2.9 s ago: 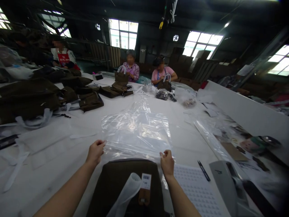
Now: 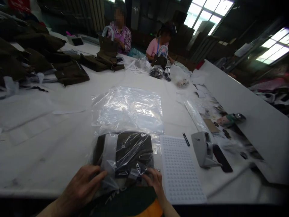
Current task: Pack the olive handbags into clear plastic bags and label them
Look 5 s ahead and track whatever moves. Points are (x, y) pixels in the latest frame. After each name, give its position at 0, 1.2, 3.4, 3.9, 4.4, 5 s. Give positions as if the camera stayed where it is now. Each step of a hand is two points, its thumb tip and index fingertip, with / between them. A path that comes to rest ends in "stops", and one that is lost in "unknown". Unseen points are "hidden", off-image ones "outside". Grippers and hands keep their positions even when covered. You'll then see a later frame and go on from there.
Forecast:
olive handbag with wrapped handles: (124, 156) (120, 155) hidden (128, 151) (130, 161) (130, 129)
clear plastic bag: (124, 154) (122, 151) hidden (132, 141) (133, 150) (132, 126)
left hand: (98, 178)/(107, 174) (124, 204)/(124, 196) unknown
right hand: (142, 182)/(141, 175) (141, 144)/(144, 140) unknown

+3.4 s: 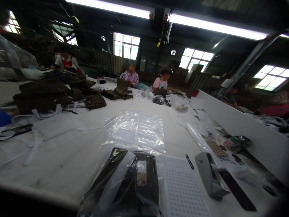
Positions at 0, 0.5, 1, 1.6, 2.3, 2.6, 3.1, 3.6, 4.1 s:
olive handbag with wrapped handles: hidden (132, 150) (133, 159) (134, 139) (131, 149) (129, 142) stops
clear plastic bag: hidden (135, 144) (135, 151) (136, 137) (128, 154) (126, 149) stops
sheet of small white labels: (183, 186) (183, 186) (183, 186) (183, 186) (183, 186) (183, 186) (183, 186) (200, 173) (202, 164)

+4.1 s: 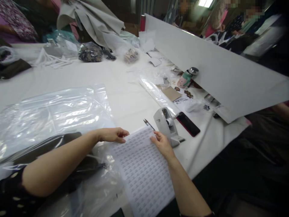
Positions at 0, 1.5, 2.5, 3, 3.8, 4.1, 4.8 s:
sheet of small white labels: (144, 172) (152, 203) (160, 208) outside outside hidden hidden
left hand: (127, 144)/(129, 144) (143, 156)/(147, 149) (145, 169)/(151, 164) (144, 180)/(150, 173) (142, 177)/(141, 154) (143, 174)/(142, 175) (150, 182)/(148, 187)
right hand: (150, 138)/(150, 133) (147, 154)/(144, 159) (147, 167)/(144, 171) (146, 177)/(144, 178) (150, 180)/(146, 179) (151, 178)/(153, 165) (157, 185)/(151, 184)

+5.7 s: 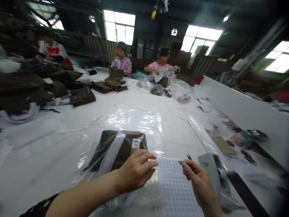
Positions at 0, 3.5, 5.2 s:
olive handbag with wrapped handles: (118, 151) (119, 137) (124, 154)
clear plastic bag: (116, 158) (118, 148) (119, 166)
sheet of small white labels: (177, 184) (180, 207) (180, 207)
left hand: (153, 168)/(159, 164) (76, 154)/(81, 163) (115, 171)/(116, 161)
right hand: (183, 163)/(181, 166) (165, 156)/(163, 163) outside

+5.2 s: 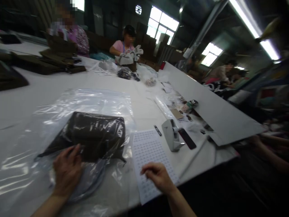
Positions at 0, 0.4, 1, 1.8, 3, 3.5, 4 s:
olive handbag with wrapped handles: (90, 139) (91, 139) (91, 140) (94, 140) (97, 128) (99, 142) (100, 157)
clear plastic bag: (86, 151) (87, 151) (88, 152) (90, 154) (94, 129) (93, 148) (91, 171)
right hand: (148, 170)/(145, 168) (182, 136)/(185, 133) (180, 151)/(185, 155) (91, 142)/(99, 131) unknown

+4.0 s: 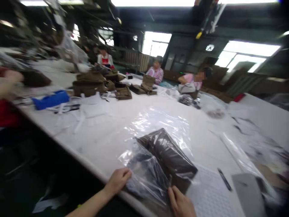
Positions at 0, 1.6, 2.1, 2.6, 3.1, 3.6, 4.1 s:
olive handbag with wrapped handles: (166, 160) hidden hidden (159, 146) (153, 149) (155, 150) (169, 138)
clear plastic bag: (158, 166) hidden hidden (156, 154) (150, 154) (152, 156) (167, 145)

